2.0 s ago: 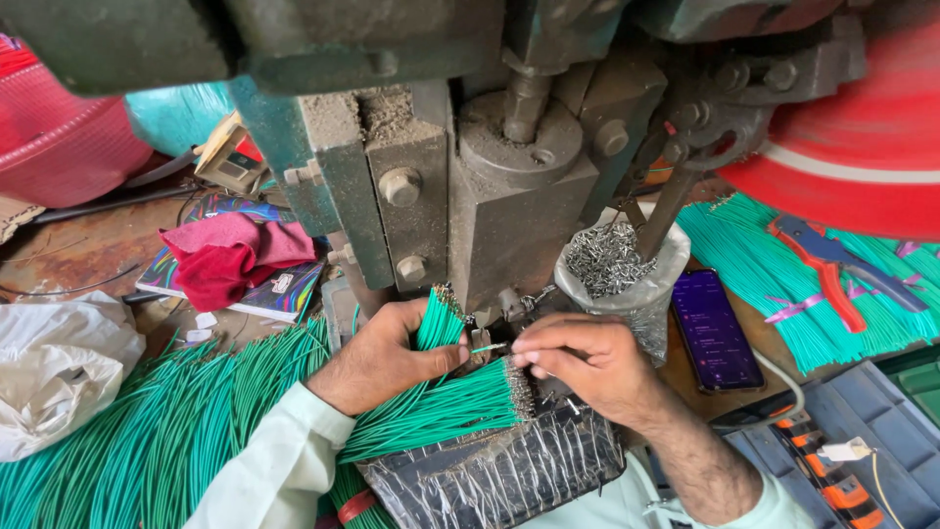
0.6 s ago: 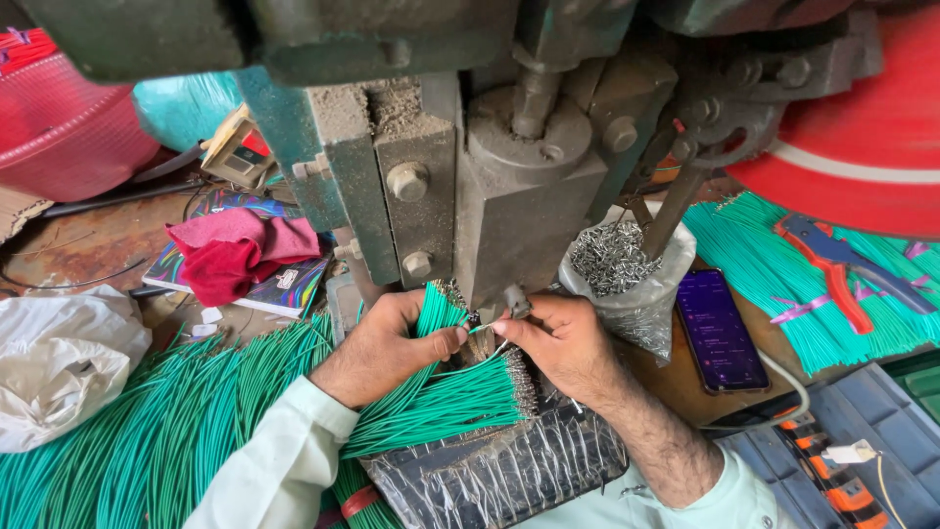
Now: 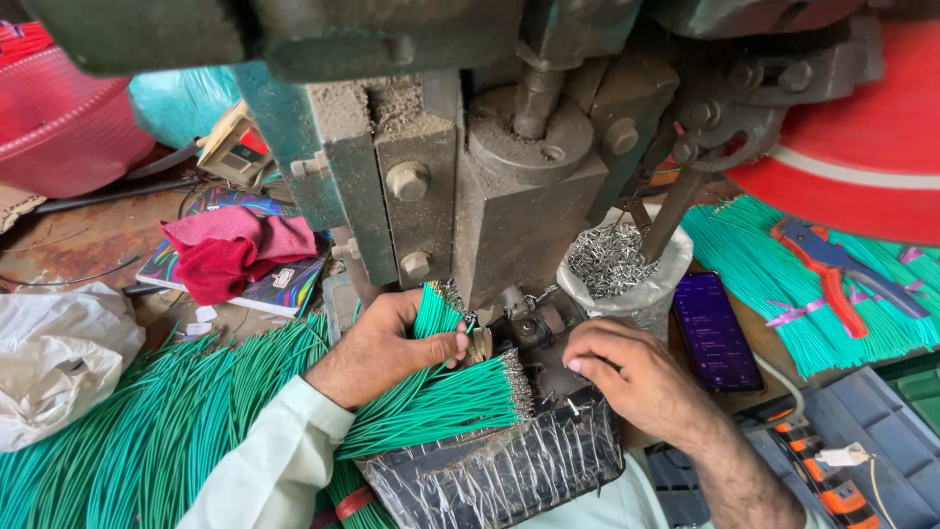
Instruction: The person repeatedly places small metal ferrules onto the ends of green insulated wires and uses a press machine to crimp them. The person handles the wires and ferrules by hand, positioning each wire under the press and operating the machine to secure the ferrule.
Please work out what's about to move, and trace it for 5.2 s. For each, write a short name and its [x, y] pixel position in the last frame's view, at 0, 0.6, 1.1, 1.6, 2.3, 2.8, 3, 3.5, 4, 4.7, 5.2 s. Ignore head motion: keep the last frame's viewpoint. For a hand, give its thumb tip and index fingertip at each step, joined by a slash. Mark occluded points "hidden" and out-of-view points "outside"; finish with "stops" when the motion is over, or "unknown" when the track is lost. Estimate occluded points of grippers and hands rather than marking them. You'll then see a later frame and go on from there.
right hand: [578, 366]/[573, 358] [500, 327]/[494, 325] [536, 368]/[524, 359] [558, 350]/[548, 347] [501, 328]/[494, 321] [574, 404]/[564, 388] [568, 399]/[573, 390] [505, 327]/[497, 321] [501, 335]/[494, 328] [546, 329]/[534, 322] [502, 330]/[498, 327]

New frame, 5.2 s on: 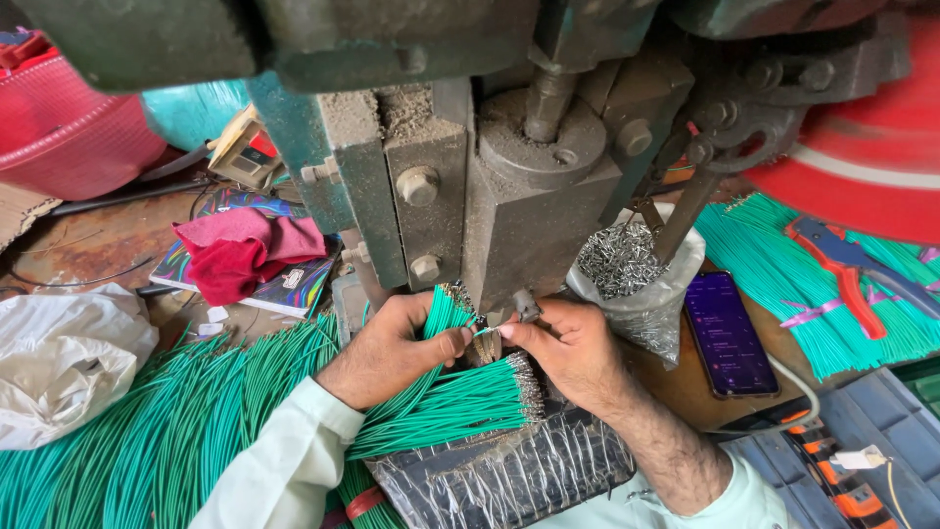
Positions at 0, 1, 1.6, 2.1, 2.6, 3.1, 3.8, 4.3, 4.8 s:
right hand: [508, 331]/[504, 328] [639, 266]/[631, 255] [583, 384]/[580, 377] [558, 332]/[544, 319] [506, 338]/[500, 330] [508, 339]/[505, 334] [576, 360]/[573, 353] [514, 333]/[509, 327] [512, 347]/[503, 338]

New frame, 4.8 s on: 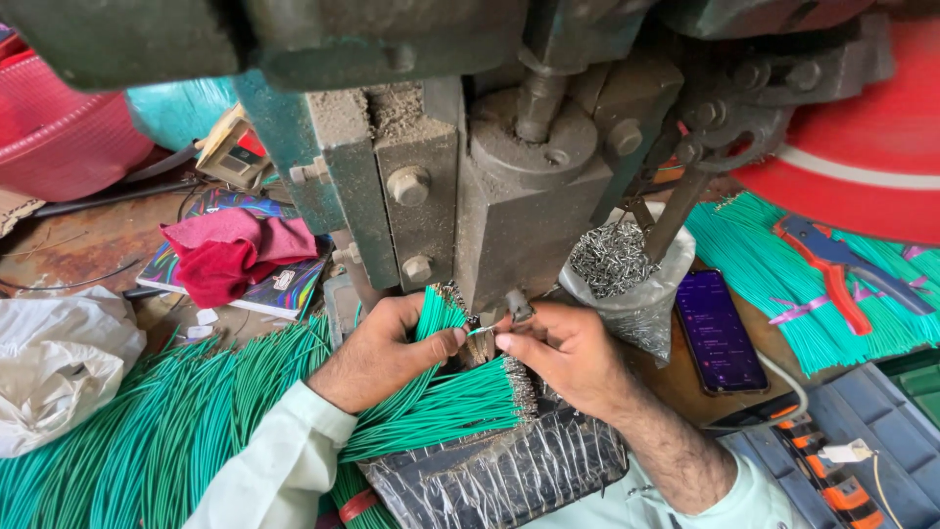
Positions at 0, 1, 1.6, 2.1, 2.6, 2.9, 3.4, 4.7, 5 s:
right hand: [509, 345]/[500, 336] [518, 331]/[509, 321] [505, 337]/[499, 330] [574, 359]/[570, 354] [508, 328]/[503, 325] [506, 324]/[503, 320] [568, 375]/[567, 360] [522, 356]/[511, 343] [550, 388]/[549, 376]

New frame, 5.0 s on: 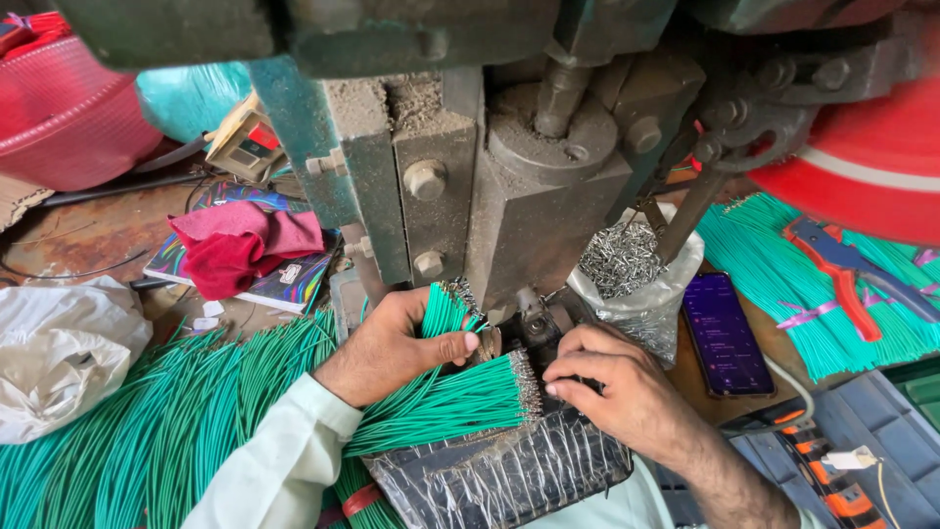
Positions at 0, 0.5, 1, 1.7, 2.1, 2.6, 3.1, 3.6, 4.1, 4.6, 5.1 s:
bundle of green wires: [445, 316] [446, 315] [451, 315] [454, 315] [456, 342] [446, 320] stops
left hand: [472, 343]/[466, 343] [468, 333]/[467, 341] [471, 336]/[468, 343] [479, 341]/[475, 343] [477, 368]/[490, 361] [471, 345]/[465, 351] [468, 336]/[467, 336] [472, 336]/[465, 342] stops
right hand: [555, 388]/[554, 377] [521, 332]/[513, 325] [510, 329]/[507, 325] [509, 330]/[502, 324] [511, 331]/[506, 323] [572, 367]/[567, 360] [525, 328]/[514, 319] [510, 326]/[505, 318] [580, 376]/[576, 362] [540, 332]/[526, 326] [511, 331]/[507, 327]

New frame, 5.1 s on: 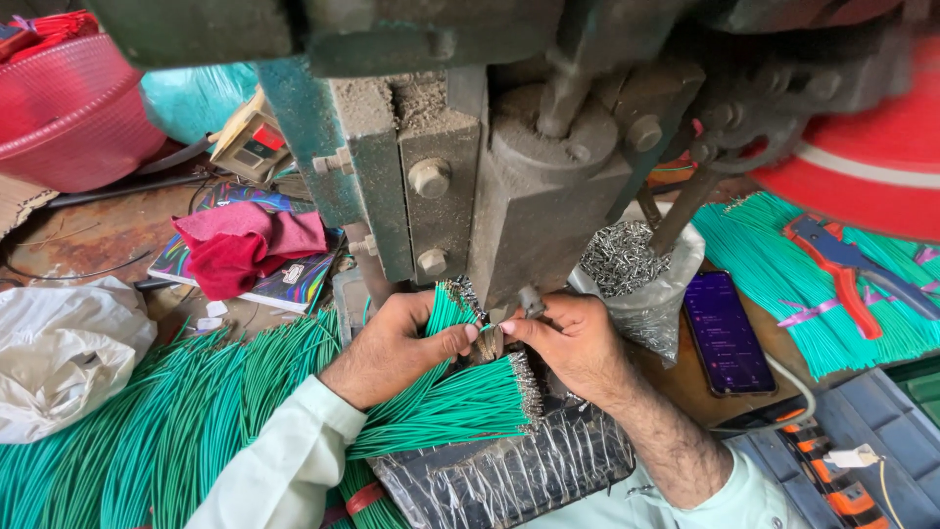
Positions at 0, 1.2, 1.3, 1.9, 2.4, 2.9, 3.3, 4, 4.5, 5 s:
right hand: [512, 328]/[508, 324] [520, 328]/[515, 324] [512, 327]/[511, 327] [566, 355]/[556, 343] [546, 326]/[535, 319] [511, 330]/[512, 328] [527, 349]/[518, 341] [553, 329]/[540, 323] [509, 330]/[510, 331] [558, 366]/[547, 358]

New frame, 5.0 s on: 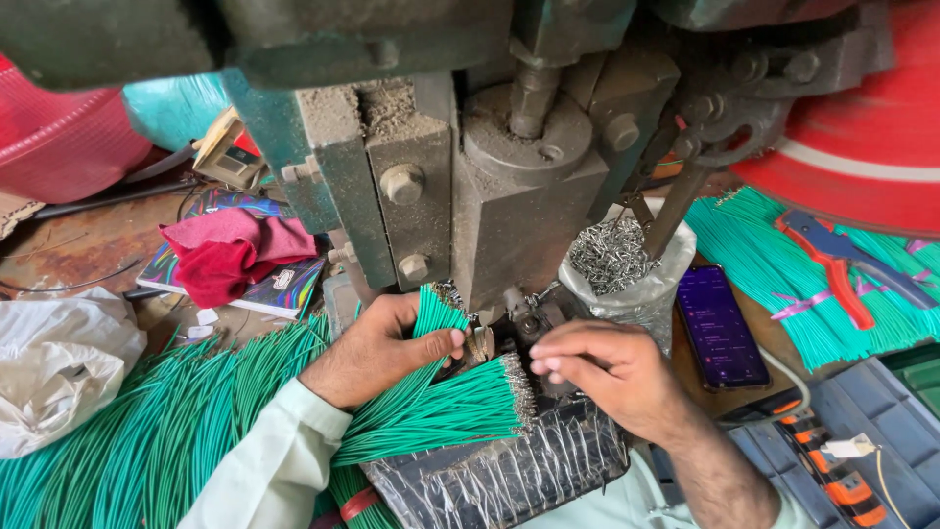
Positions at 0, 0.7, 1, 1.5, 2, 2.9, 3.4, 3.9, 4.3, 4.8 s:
right hand: [550, 364]/[539, 356] [542, 325]/[536, 320] [511, 326]/[503, 322] [505, 333]/[498, 327] [561, 361]/[558, 355] [503, 330]/[496, 323] [615, 278]/[613, 257] [584, 357]/[575, 351] [568, 379]/[563, 370] [554, 334]/[542, 325]

